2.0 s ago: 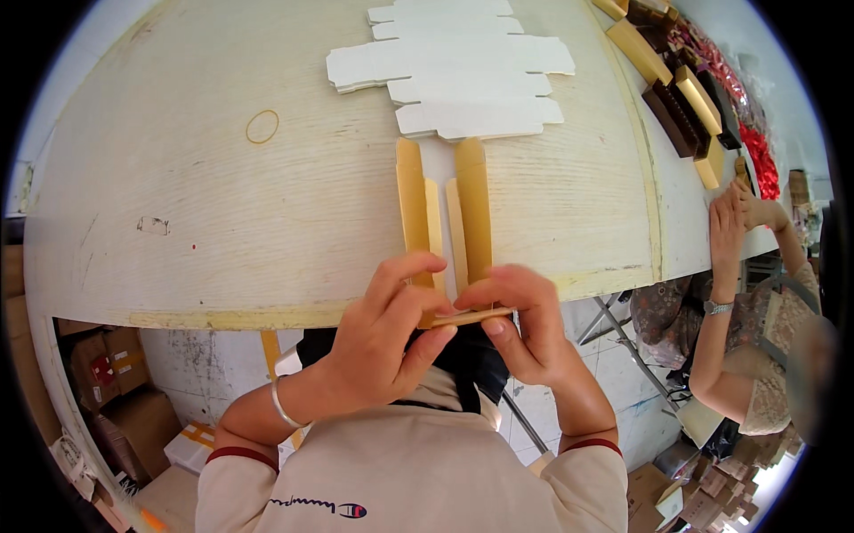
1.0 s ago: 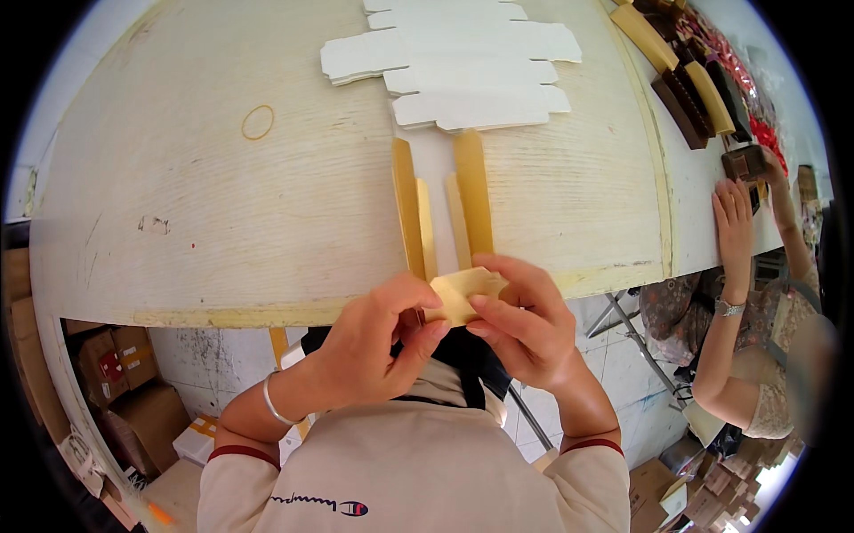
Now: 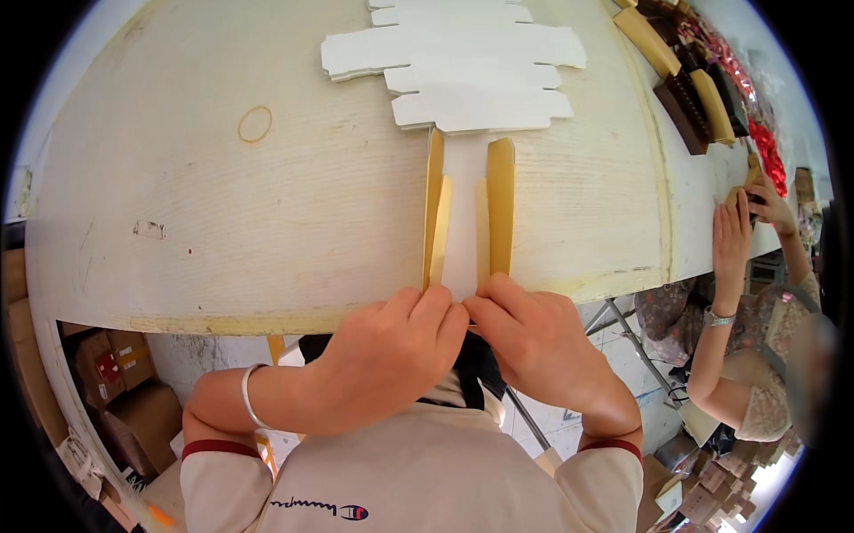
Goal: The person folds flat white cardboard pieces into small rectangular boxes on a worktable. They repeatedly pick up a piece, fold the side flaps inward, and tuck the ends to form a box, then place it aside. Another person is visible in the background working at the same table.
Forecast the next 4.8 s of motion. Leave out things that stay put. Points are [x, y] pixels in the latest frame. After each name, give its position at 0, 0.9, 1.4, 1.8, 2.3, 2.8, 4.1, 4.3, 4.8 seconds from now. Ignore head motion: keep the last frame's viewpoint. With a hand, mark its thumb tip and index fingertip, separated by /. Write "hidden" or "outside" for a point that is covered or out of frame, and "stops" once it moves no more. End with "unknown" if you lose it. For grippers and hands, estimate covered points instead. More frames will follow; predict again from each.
gold and white cardboard box: [464, 227] [451, 226] [425, 255] [390, 227] [398, 221] [390, 223] [384, 209] stops
left hand: [423, 335]/[432, 318] [432, 324]/[438, 319] [341, 283]/[368, 276] [378, 318]/[376, 295] [388, 301]/[378, 296] [387, 303]/[378, 299] [389, 293]/[389, 267] [392, 310]/[392, 275] [371, 303]/[384, 285]
right hand: [485, 336]/[479, 318] [482, 318]/[472, 306] [481, 296]/[482, 278] [484, 295]/[443, 271] [432, 299]/[448, 280] [456, 340]/[444, 338] [426, 299]/[425, 253] [426, 299]/[411, 254] [415, 301]/[412, 269]

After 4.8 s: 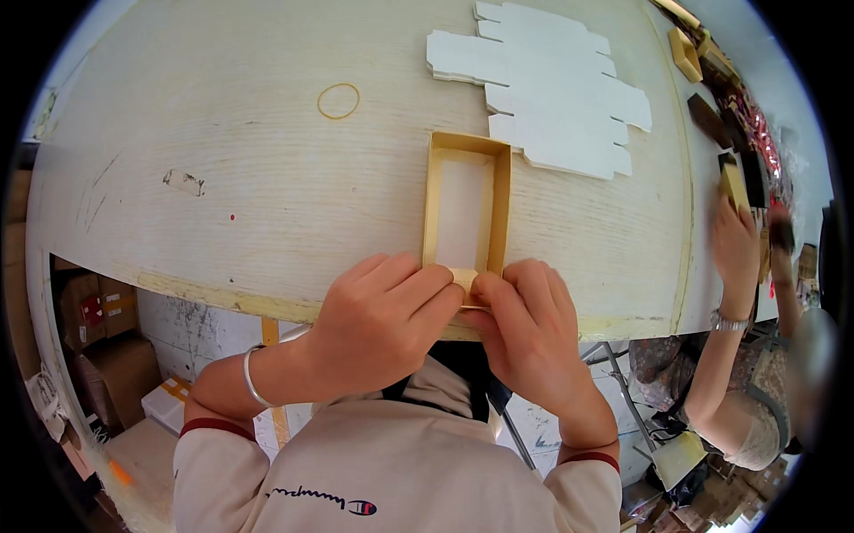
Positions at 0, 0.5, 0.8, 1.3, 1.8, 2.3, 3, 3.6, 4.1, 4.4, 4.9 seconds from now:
gold and white cardboard box: [464, 217] [459, 227] [459, 237] [463, 230] [447, 256] [723, 28] [715, 66] stops
gold and white cardboard box: [548, 85] [548, 85] [548, 85] [548, 85] [548, 85] [548, 85] [653, 68] [485, 244] [490, 228] [483, 266] [480, 268]
left hand: [427, 307]/[447, 292] [422, 315]/[441, 298] [424, 318]/[440, 309] [404, 266]/[447, 194] [394, 258]/[442, 187] [381, 276]/[400, 175] [476, 283]/[499, 200] [430, 345]/[439, 327] [456, 284]/[462, 262] [441, 333]/[461, 316] [437, 316]/[451, 306]
right hand: [470, 313]/[478, 281] [478, 316]/[473, 294] [486, 324]/[484, 312] [482, 327]/[489, 291] [454, 346]/[477, 329] [692, 99]/[719, 54] [673, 136]/[681, 119] [516, 340]/[523, 323] [529, 295]/[533, 271] [506, 338]/[506, 320] [508, 326]/[509, 319]

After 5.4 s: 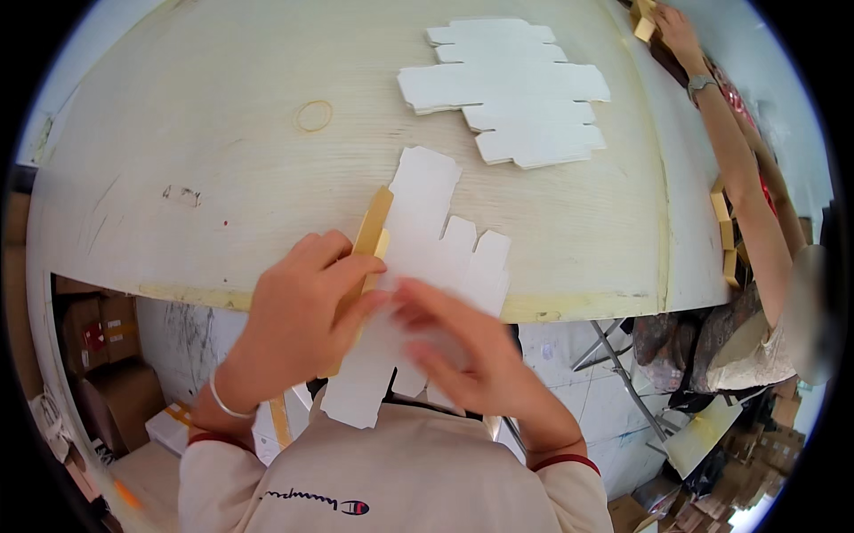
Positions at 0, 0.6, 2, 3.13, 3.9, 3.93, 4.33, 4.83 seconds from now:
gold and white cardboard box: [400, 282] [402, 224] [401, 282] [462, 271] [464, 251] [463, 251] [467, 242] [473, 238]
left hand: [377, 289]/[375, 263] [380, 325]/[388, 282] [359, 296]/[366, 266] [399, 344]/[405, 327] [452, 329]/[442, 328] [451, 329]/[442, 328] [449, 348]/[464, 305] [446, 332]/[451, 312]
right hand: [415, 355]/[403, 285] [445, 318]/[436, 285] [453, 321]/[437, 306] [459, 361]/[481, 344] [475, 350]/[468, 343] [472, 350]/[467, 343] [471, 333]/[478, 307] [478, 330]/[484, 302]

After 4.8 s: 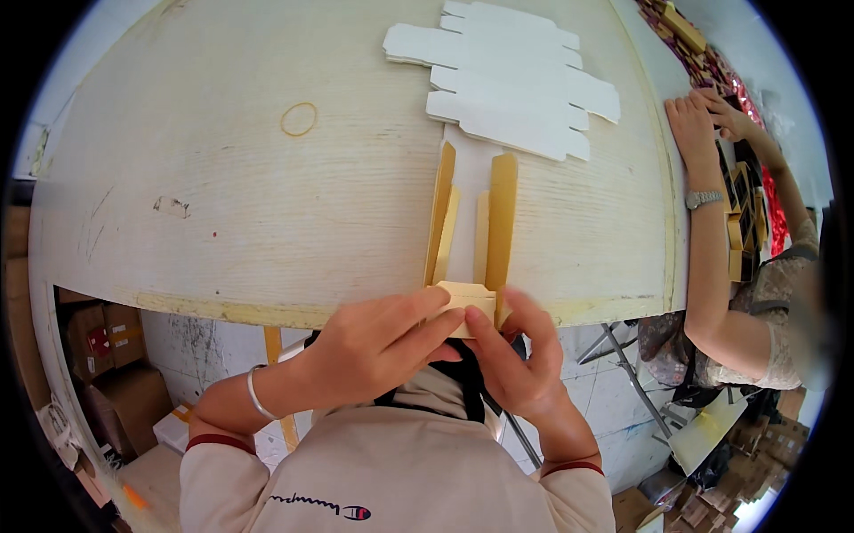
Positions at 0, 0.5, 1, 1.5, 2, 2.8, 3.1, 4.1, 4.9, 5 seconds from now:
gold and white cardboard box: [468, 240] [468, 236] [481, 250] [453, 230] [449, 197] [408, 264] [394, 254] [398, 246] [395, 238] [390, 236]
left hand: [441, 337]/[445, 317] [415, 333]/[431, 322] [376, 314]/[388, 295] [382, 268]/[403, 176] [387, 223]/[369, 208] [340, 242]/[394, 170] [368, 339]/[402, 326] [401, 318]/[406, 312] [412, 325]/[408, 280] [409, 317]/[397, 268]
right hand: [475, 333]/[480, 306] [472, 334]/[470, 319] [456, 362]/[446, 323] [486, 302]/[507, 260] [500, 260]/[492, 227] [515, 340]/[497, 322] [483, 338]/[447, 312] [473, 350]/[463, 344] [435, 314]/[439, 282] [442, 306]/[444, 274]

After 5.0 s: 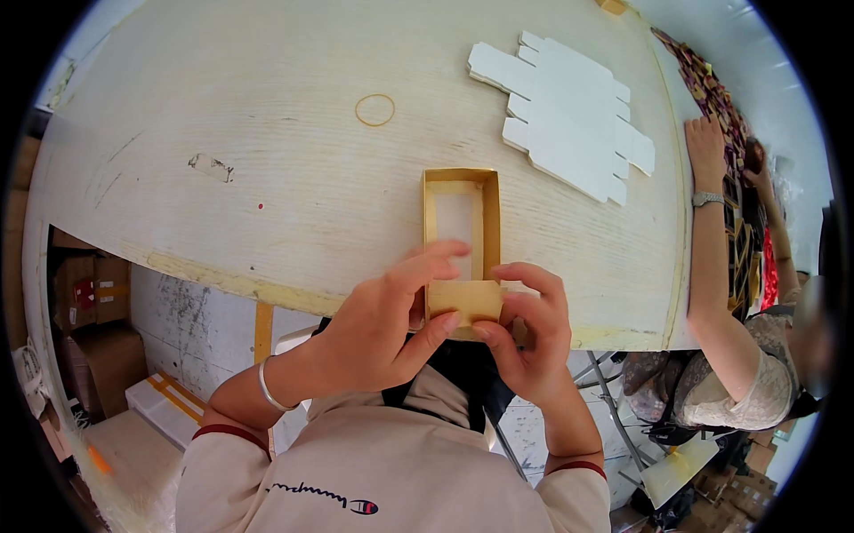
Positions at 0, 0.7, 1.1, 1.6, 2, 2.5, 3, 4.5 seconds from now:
gold and white cardboard box: [460, 245] [469, 245] [462, 250] [454, 263] [647, 45] stops
gold and white cardboard box: [571, 113] [571, 113] [571, 113] [571, 113] [571, 113] [564, 124] [552, 198] [487, 273]
left hand: [453, 323]/[453, 276] [428, 330]/[439, 311] [427, 335]/[435, 318] [440, 341]/[447, 308] [407, 298]/[415, 279] [425, 321]/[428, 312] [442, 379]/[440, 365] [448, 314]/[455, 303]
right hand: [479, 317]/[495, 288] [480, 335]/[474, 321] [470, 338]/[466, 314] [475, 345]/[469, 330] [669, 149]/[707, 110] [592, 211]/[596, 165] [599, 303]/[595, 289] [496, 324]/[499, 318]

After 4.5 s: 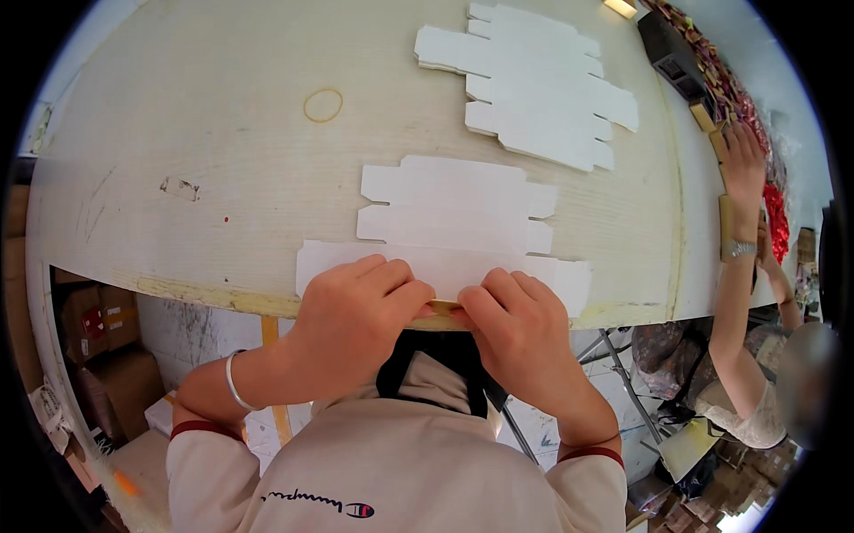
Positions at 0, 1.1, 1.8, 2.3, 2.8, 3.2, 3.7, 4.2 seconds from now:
gold and white cardboard box: [451, 264] [431, 248] [425, 257] [430, 260] [471, 266] [478, 261] [468, 254] [470, 249]
left hand: [416, 310]/[421, 298] [408, 303]/[413, 283] [404, 299]/[413, 259] [390, 258]/[421, 239] [408, 346]/[430, 304] [455, 334]/[436, 317] [462, 328]/[454, 322] [464, 348]/[485, 322]
right hand: [472, 315]/[472, 309] [466, 293]/[467, 265] [473, 307]/[454, 293] [455, 306]/[446, 298] [470, 351]/[490, 333] [474, 337]/[504, 333] [487, 336]/[493, 309] [493, 332]/[490, 312]

